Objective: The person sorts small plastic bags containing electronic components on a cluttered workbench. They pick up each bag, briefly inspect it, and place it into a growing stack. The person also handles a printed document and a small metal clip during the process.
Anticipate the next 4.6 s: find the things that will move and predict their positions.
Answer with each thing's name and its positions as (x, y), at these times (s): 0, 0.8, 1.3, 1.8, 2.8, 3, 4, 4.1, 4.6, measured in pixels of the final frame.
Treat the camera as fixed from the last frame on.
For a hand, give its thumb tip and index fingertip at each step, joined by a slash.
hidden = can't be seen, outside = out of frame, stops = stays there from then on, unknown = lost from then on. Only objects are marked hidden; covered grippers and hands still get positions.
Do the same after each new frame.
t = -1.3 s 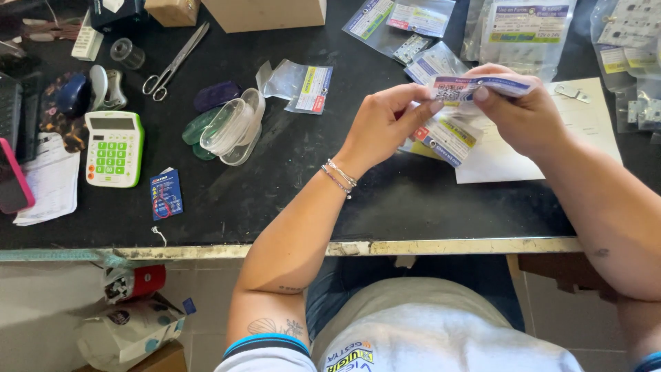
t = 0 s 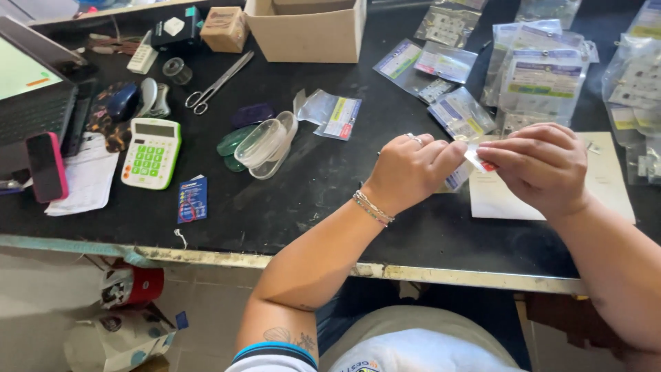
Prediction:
bunch of small labeled plastic component bags: (470, 160) (471, 159) (469, 161) (462, 152) (456, 155) (460, 148) (455, 157) (458, 157) (462, 158)
left hand: (451, 148)/(459, 147) (463, 159)/(464, 159) (466, 159)/(463, 161) (461, 158)/(461, 155) (449, 144)/(443, 155) (455, 151)/(461, 148) (454, 144)/(450, 147) (457, 145)/(450, 145) (461, 149)/(454, 145)
right hand: (489, 160)/(481, 154) (482, 165)/(475, 149) (480, 172)/(477, 158) (470, 158)/(475, 154) (467, 169)/(463, 145) (473, 147)/(474, 144) (480, 150)/(469, 144) (493, 137)/(470, 144) (475, 152)/(472, 146)

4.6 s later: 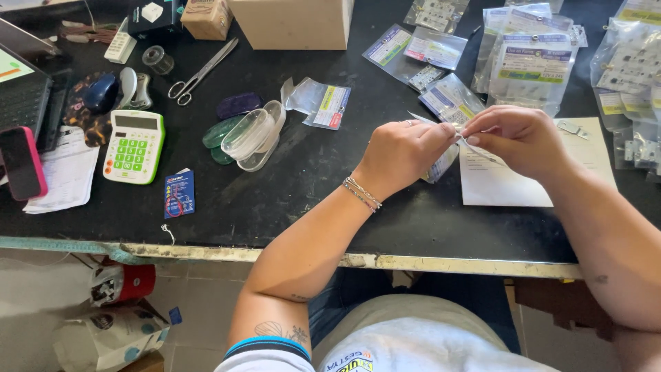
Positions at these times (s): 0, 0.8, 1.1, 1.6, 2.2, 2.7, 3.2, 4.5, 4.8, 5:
bunch of small labeled plastic component bags: (455, 146) (456, 150) (455, 154) (458, 161) (458, 136) (465, 131) (621, 64) hidden hidden hidden
left hand: (455, 137)/(448, 133) (454, 133)/(440, 133) (456, 135)/(443, 134) (454, 140)/(463, 141) (439, 112)/(426, 115) (427, 102)/(427, 100) (456, 125)/(446, 118) (434, 113)/(431, 102) stops
right hand: (468, 140)/(465, 134) (474, 138)/(459, 131) (470, 136)/(468, 134) (467, 136)/(463, 132) (479, 162)/(471, 144) (471, 127)/(472, 110) outside unknown

